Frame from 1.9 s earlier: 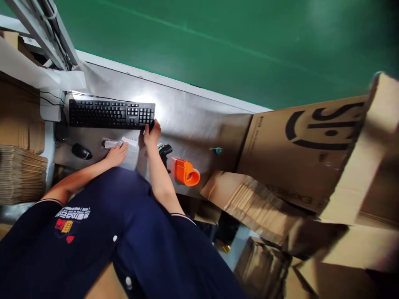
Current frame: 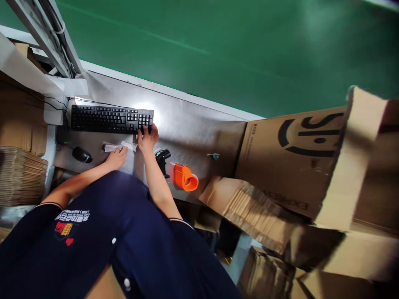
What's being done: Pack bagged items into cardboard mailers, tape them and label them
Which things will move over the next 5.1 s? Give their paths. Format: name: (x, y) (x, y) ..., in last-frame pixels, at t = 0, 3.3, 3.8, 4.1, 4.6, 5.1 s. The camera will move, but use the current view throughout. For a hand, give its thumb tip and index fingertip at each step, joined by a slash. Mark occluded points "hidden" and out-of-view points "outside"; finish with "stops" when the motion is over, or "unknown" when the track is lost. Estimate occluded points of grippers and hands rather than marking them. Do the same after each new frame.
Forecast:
small clear plastic bag: (129, 145) (129, 145) (130, 143) (131, 147) (135, 163) hidden
left hand: (123, 157)/(126, 148) (92, 184)/(97, 178) (96, 173)/(102, 167) unknown
right hand: (140, 131)/(143, 126) (106, 157)/(102, 146) (134, 142)/(138, 137) (132, 145)/(135, 147) (138, 163)/(139, 158) unknown

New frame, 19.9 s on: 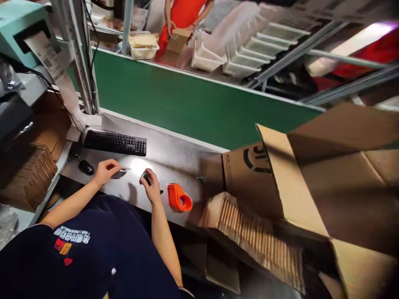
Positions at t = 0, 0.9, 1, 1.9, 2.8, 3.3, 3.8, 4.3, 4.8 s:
small clear plastic bag: (120, 172) (131, 177) (130, 180) (116, 174) (129, 177) (137, 168) stops
small brown cardboard mailer: hidden hidden hidden hidden hidden hidden (225, 206) (223, 169) (126, 179)
left hand: (124, 166)/(121, 168) (136, 174)/(131, 173) (136, 174)/(132, 176) (108, 169)/(108, 169) (116, 198)/(114, 191) (133, 174)/(132, 173) (127, 174)/(126, 171) (138, 170)/(139, 155) (118, 181)/(120, 175)
right hand: (140, 177)/(144, 170) (138, 173)/(138, 177) (137, 175)/(136, 178) (119, 182)/(119, 178) (135, 174)/(136, 170) (228, 215)/(222, 210) (236, 210)/(232, 208) (231, 206)/(231, 209) (143, 175)/(144, 173)

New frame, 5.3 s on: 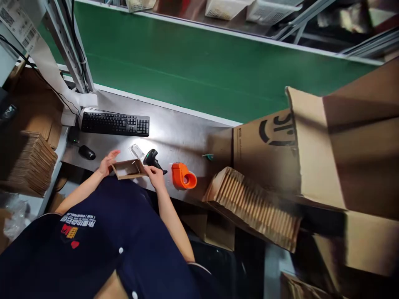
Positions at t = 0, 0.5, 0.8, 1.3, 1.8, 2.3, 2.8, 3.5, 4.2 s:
orange tape dispenser: (183, 177) (183, 177) (183, 177) (183, 177) (183, 175) (141, 164) (141, 166) (140, 169) (135, 166)
small brown cardboard mailer: (128, 169) (131, 166) (133, 166) (131, 165) (131, 167) (128, 169) (127, 167) (126, 164) (121, 163)
left hand: (114, 155)/(120, 150) (122, 158)/(127, 154) (128, 164)/(126, 150) (121, 167)/(123, 161) (122, 161)/(124, 159) (125, 162)/(127, 159) (125, 161)/(125, 166) (120, 157)/(119, 163) (124, 169)/(126, 155)
right hand: (143, 166)/(143, 172) (135, 167)/(145, 168) (135, 167)/(142, 159) (139, 171)/(137, 167) (174, 180)/(181, 179) (144, 172)/(145, 170) unknown

